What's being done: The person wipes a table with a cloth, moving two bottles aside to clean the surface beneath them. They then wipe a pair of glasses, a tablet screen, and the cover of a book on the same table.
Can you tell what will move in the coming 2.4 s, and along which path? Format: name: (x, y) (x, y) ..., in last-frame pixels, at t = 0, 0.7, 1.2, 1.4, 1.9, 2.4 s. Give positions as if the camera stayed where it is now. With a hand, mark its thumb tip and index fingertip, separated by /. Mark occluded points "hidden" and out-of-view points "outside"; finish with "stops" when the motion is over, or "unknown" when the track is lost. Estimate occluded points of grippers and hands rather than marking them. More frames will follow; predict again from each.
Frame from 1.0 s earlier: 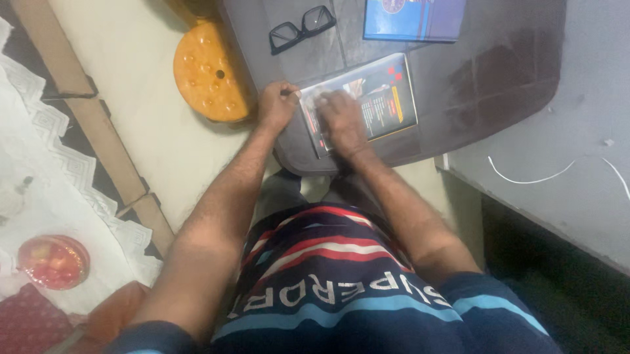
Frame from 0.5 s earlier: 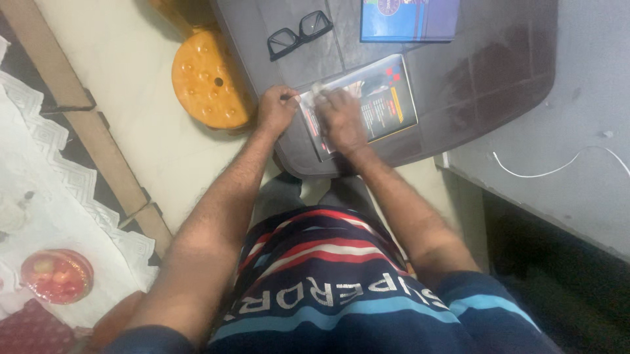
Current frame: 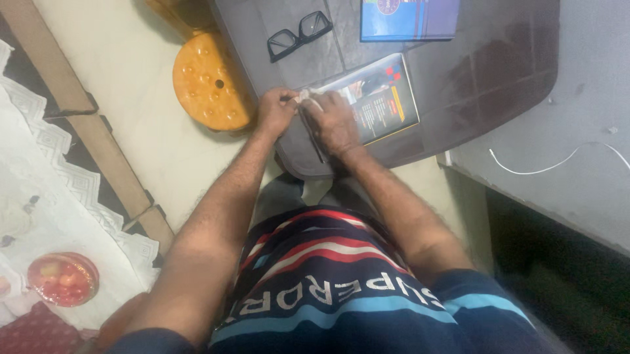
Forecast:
crumpled white cloth: (308, 97) (386, 91) (332, 98) (382, 56) (314, 136) (420, 66)
right hand: (320, 118)/(309, 102) (379, 113)/(378, 96) (336, 120)/(326, 105) (378, 81)/(375, 63) (317, 160)/(305, 145) (418, 88)/(420, 70)

